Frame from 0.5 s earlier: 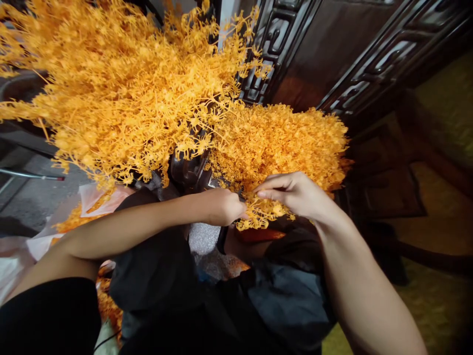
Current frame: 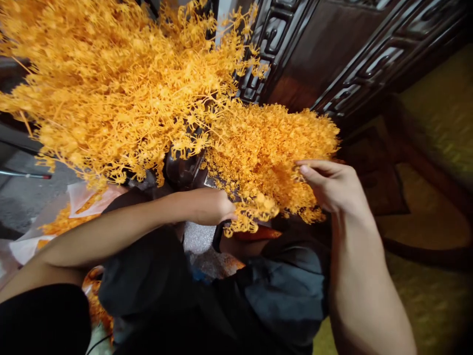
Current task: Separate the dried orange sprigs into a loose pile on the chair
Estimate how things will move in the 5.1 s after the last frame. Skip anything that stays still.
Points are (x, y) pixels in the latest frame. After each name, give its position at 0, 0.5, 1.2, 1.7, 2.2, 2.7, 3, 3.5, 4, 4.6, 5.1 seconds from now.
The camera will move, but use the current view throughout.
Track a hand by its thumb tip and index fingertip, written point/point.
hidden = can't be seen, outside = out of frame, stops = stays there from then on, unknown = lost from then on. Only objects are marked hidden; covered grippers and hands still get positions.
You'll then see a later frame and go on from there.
orange branching sprig: (251, 209) (260, 195) (262, 208) (271, 194) (269, 188) (271, 201) (271, 205) (274, 204) (267, 187) (259, 183) (247, 184)
left hand: (234, 218)/(221, 218) (247, 201)/(234, 211) (250, 201)/(233, 212) (257, 192)/(241, 206) (255, 186)/(243, 200) (261, 203)/(249, 219) (256, 203)/(240, 222) (264, 204)/(242, 220) (259, 189)/(237, 204) (241, 180)/(229, 197) (236, 184)/(224, 199)
right hand: (304, 164)/(307, 160) (298, 152)/(298, 140) (326, 134)/(316, 134) (312, 149)/(312, 146) (285, 150)/(289, 131) (284, 159)/(273, 159) (302, 155)/(297, 144) (266, 165)/(254, 176) (278, 145)/(280, 154) (288, 150)/(293, 141) (254, 168)/(244, 159)

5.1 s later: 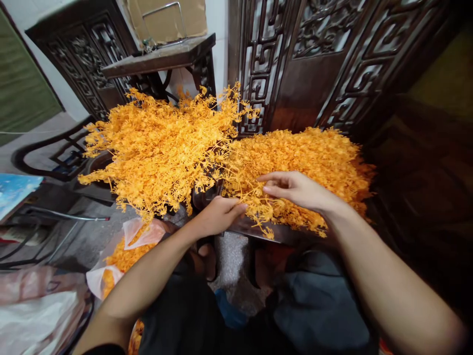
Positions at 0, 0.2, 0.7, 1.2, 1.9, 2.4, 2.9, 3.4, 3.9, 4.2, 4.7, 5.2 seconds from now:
orange branching sprig: (259, 205) (261, 201) (262, 207) (261, 211) (261, 206) (280, 200) (284, 193) (285, 180) (282, 186) (283, 180) (281, 188) (271, 191)
left hand: (248, 206)/(241, 220) (247, 205)/(238, 221) (248, 212)/(239, 226) (253, 214)/(243, 227) (248, 202)/(240, 218) (275, 193)/(262, 210) (276, 180)/(263, 198) (275, 175)/(266, 192) (272, 181)/(265, 198) (276, 183)/(264, 200) (266, 192)/(253, 204) (271, 193)/(250, 204)
right hand: (260, 191)/(253, 184) (270, 179)/(269, 175) (270, 182)/(264, 183) (254, 190)/(259, 201) (298, 170)/(298, 169) (272, 202)/(265, 185) (335, 160)/(332, 154) (313, 156)/(314, 171) (307, 166)/(298, 161) (308, 157)/(305, 164) (318, 163)/(314, 154) (402, 122)/(352, 145)

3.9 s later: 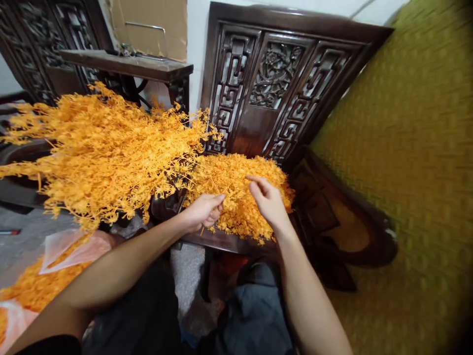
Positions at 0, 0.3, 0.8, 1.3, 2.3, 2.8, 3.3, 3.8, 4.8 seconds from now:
orange branching sprig: (232, 199) (233, 194) (232, 201) (224, 202) (223, 198) (224, 194) (237, 205) (234, 198) (221, 204)
left hand: (226, 195)/(219, 208) (228, 197)/(217, 210) (220, 204)/(208, 213) (223, 204)/(206, 213) (217, 190)/(213, 204) (217, 181)/(222, 194) (243, 206)/(235, 216) (226, 198)/(222, 209) (219, 210)/(209, 219)
right hand: (249, 185)/(245, 181) (251, 178)/(249, 184) (256, 184)/(255, 177) (298, 164)/(277, 174) (261, 181)/(259, 180) (246, 192)/(243, 186) (244, 202)/(239, 199) (264, 194)/(259, 188) (262, 181)/(266, 187)

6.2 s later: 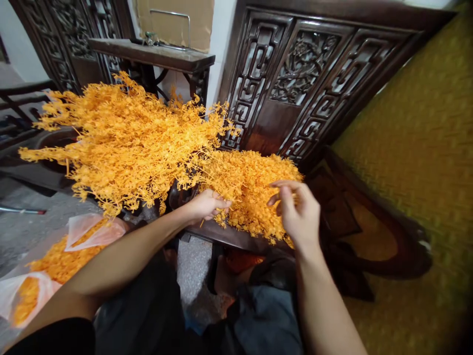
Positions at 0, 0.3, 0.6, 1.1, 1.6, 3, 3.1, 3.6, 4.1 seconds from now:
orange branching sprig: (235, 199) (237, 195) (237, 194) (228, 202) (232, 197) (247, 216) (258, 222) (305, 279) (316, 293)
right hand: (289, 185)/(282, 182) (263, 188)/(261, 194) (267, 188)/(270, 188) (229, 203)/(230, 195) (243, 206)/(239, 200) (249, 226)/(248, 227) (259, 231)/(259, 233) (303, 299)/(305, 304) outside

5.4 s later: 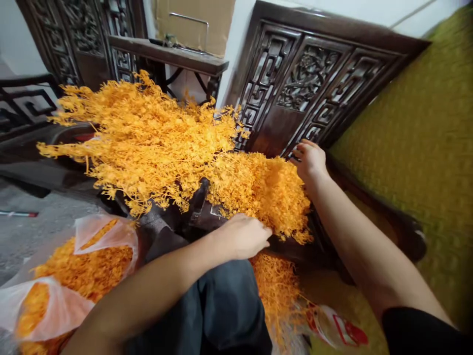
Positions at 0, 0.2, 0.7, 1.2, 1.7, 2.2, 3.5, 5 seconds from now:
left hand: (270, 243)/(263, 237) (264, 197)/(263, 192) (201, 171)/(195, 155) (197, 165)/(191, 151) (193, 174)/(192, 172) (194, 169)/(196, 152) (193, 151)/(190, 141) outside/(455, 145)

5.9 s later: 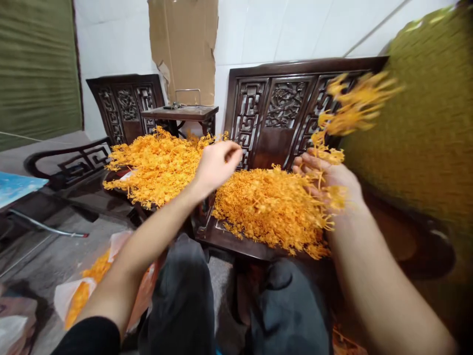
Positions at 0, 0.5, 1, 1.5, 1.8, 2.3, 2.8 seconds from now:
orange branching sprig: (336, 138) (270, 206) (267, 213) (264, 311) outside hidden (281, 176)
left hand: (237, 150)/(239, 150) (261, 198)/(265, 197) (254, 210)/(255, 212) (265, 284)/(252, 287) outside outside (289, 160)/(272, 194)
right hand: (300, 158)/(308, 154) (274, 182)/(281, 186) (301, 182)/(325, 181) outside/(273, 254) outside unknown

